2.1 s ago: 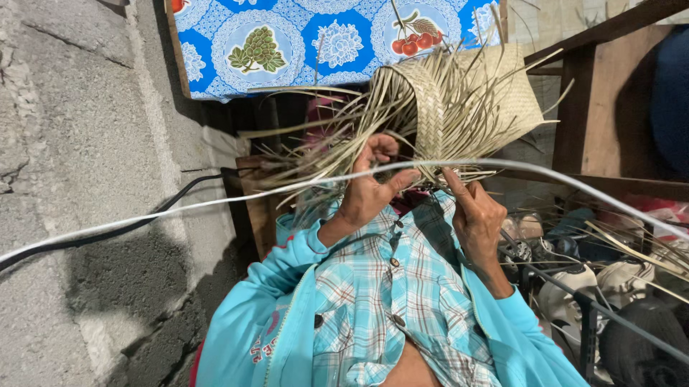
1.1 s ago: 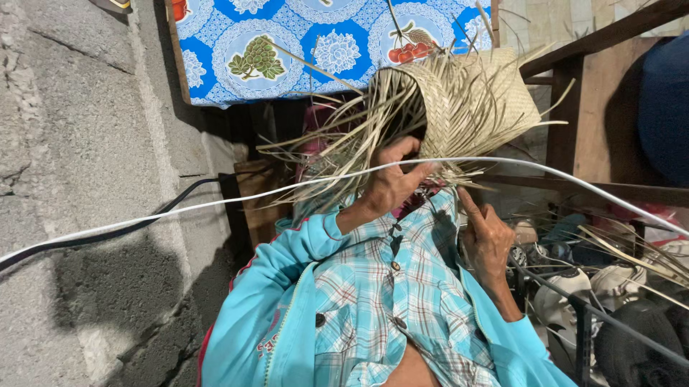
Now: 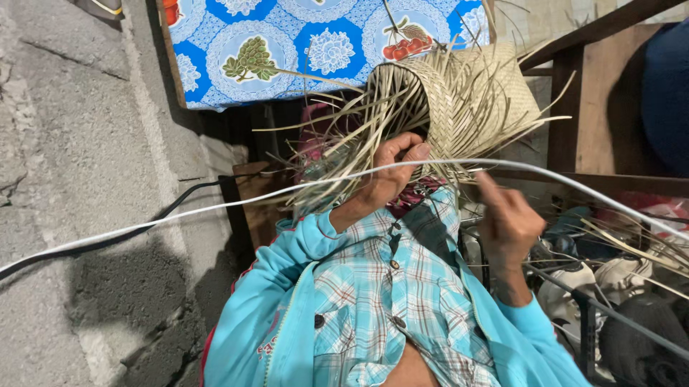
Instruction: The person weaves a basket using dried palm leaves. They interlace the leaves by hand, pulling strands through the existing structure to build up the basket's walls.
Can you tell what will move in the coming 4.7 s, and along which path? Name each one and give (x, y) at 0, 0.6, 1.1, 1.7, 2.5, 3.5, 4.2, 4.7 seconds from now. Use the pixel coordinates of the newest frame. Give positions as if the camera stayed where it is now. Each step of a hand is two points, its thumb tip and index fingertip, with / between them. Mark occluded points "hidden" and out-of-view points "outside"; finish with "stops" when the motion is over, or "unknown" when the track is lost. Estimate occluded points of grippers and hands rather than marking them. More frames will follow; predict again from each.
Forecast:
left hand: (425, 149)/(426, 159) (432, 161)/(431, 151) (430, 148)/(426, 156) (430, 156)/(425, 159) (427, 150)/(430, 161) (436, 167)/(431, 163) (424, 202)/(423, 198) (441, 252)/(453, 241)
right hand: (493, 194)/(485, 174) (464, 185)/(452, 162) (466, 198)/(452, 179) (457, 190)/(444, 162) (455, 176)/(446, 165) (450, 172)/(449, 167) (448, 174)/(444, 164) (442, 172)/(442, 158)

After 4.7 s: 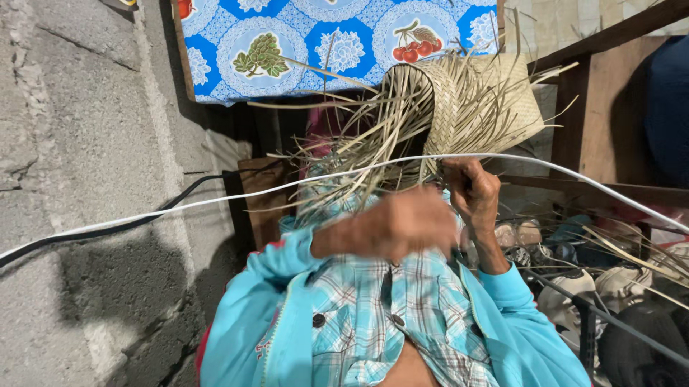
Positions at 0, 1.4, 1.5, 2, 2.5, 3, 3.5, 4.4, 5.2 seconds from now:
left hand: (448, 251)/(460, 241) (418, 165)/(426, 157) (423, 164)/(423, 157) (423, 158)/(422, 154) (426, 162)/(425, 156) (429, 165)/(427, 159) (429, 160)/(425, 149) (437, 157)/(436, 158) (437, 153)/(423, 142)
right hand: (449, 173)/(449, 159) (454, 171)/(449, 163) (452, 166)/(450, 161) (449, 168)/(450, 162) (450, 174)/(446, 164) (448, 173)/(447, 164) (455, 182)/(449, 156) (465, 193)/(454, 161) (533, 243)/(523, 217)

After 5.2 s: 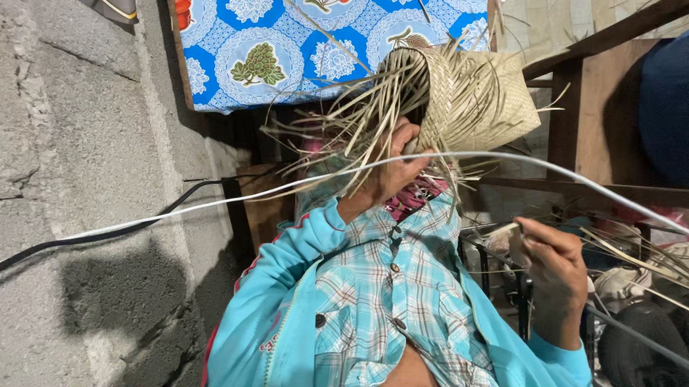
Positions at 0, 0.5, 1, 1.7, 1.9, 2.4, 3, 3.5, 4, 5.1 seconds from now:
left hand: (433, 155)/(418, 145) (430, 130)/(414, 150) (429, 133)/(417, 153) (434, 139)/(434, 140) (433, 135)/(437, 136) (433, 137)/(424, 157) (444, 171)/(438, 161) (423, 159)/(418, 152) (418, 153)/(419, 160) (435, 160)/(421, 154)
right hand: (529, 243)/(519, 217) (576, 195)/(602, 185) (457, 175)/(448, 152) (454, 178)/(444, 153) (450, 174)/(443, 153) (450, 165)/(448, 154) (446, 170)/(447, 167) (452, 167)/(452, 159) stops

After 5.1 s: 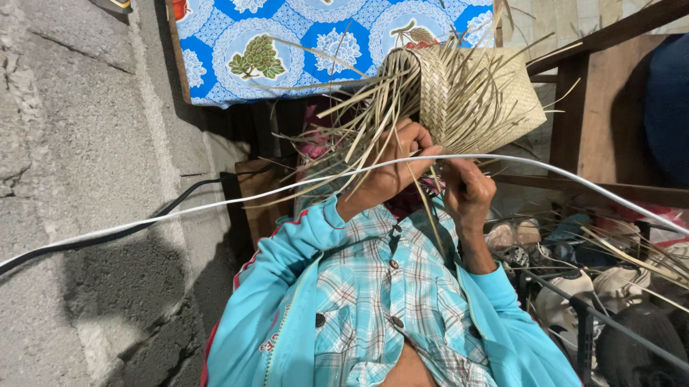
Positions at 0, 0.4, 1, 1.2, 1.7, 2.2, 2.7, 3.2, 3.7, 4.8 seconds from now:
left hand: (435, 156)/(421, 150) (421, 153)/(396, 128) (440, 161)/(437, 150) (434, 165)/(429, 156) (398, 151)/(416, 123) (427, 138)/(423, 135) (429, 149)/(421, 137) (433, 145)/(426, 147) (434, 143)/(432, 145) (429, 147)/(422, 152)
right hand: (449, 166)/(449, 155) (452, 178)/(449, 151) (455, 182)/(448, 151) (457, 188)/(448, 156) (474, 226)/(466, 194) (567, 194)/(573, 179) (468, 180)/(455, 156) (476, 184)/(474, 162) (461, 183)/(453, 159) (457, 186)/(451, 163)

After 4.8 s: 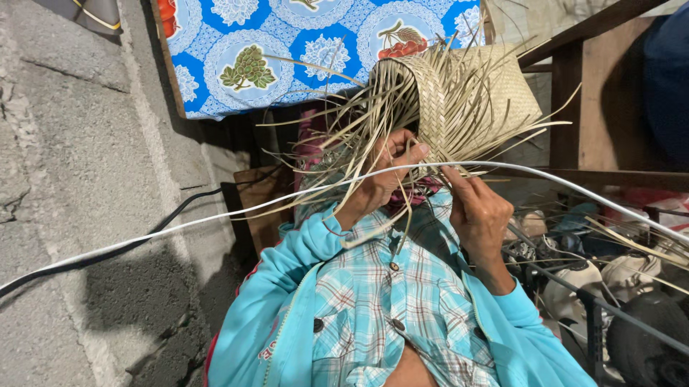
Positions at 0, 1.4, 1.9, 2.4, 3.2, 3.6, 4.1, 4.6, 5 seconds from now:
left hand: (425, 148)/(418, 153) (428, 144)/(424, 135) (415, 171)/(432, 158) (447, 267)/(451, 254) (411, 162)/(407, 158) (418, 162)/(414, 151) (414, 150)/(397, 148) (411, 160)/(411, 153) (420, 160)/(413, 152)
right hand: (455, 186)/(447, 164) (451, 173)/(449, 167) (446, 176)/(444, 167) (435, 186)/(443, 166) (442, 172)/(444, 163) (445, 171)/(445, 161) stops

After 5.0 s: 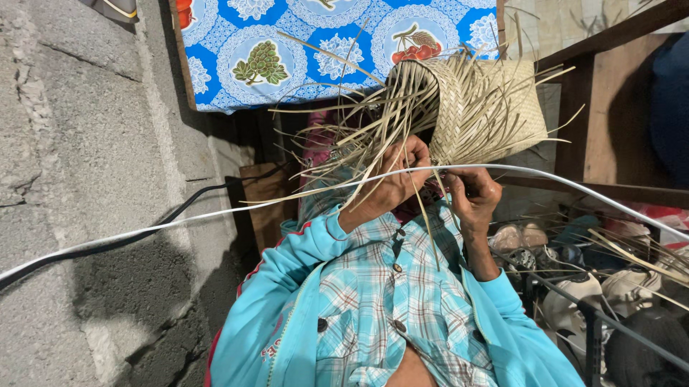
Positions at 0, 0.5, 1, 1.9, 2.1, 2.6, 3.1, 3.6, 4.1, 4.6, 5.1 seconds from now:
left hand: (430, 164)/(424, 156) (435, 165)/(427, 154) (428, 159)/(428, 154) (407, 137)/(427, 152) (438, 162)/(428, 159) (433, 187)/(432, 169) (443, 168)/(428, 147) (446, 168)/(440, 159) (435, 143)/(430, 139) (437, 159)/(421, 133) (447, 159)/(429, 127)
right hand: (454, 173)/(453, 170) (454, 169)/(455, 166) (456, 170)/(457, 166) (454, 172)/(454, 161) (448, 174)/(448, 163) (461, 181)/(457, 158) (459, 181)/(459, 161) (462, 188)/(458, 162) (476, 240)/(464, 212) (629, 253)/(620, 231) outside/(651, 242)

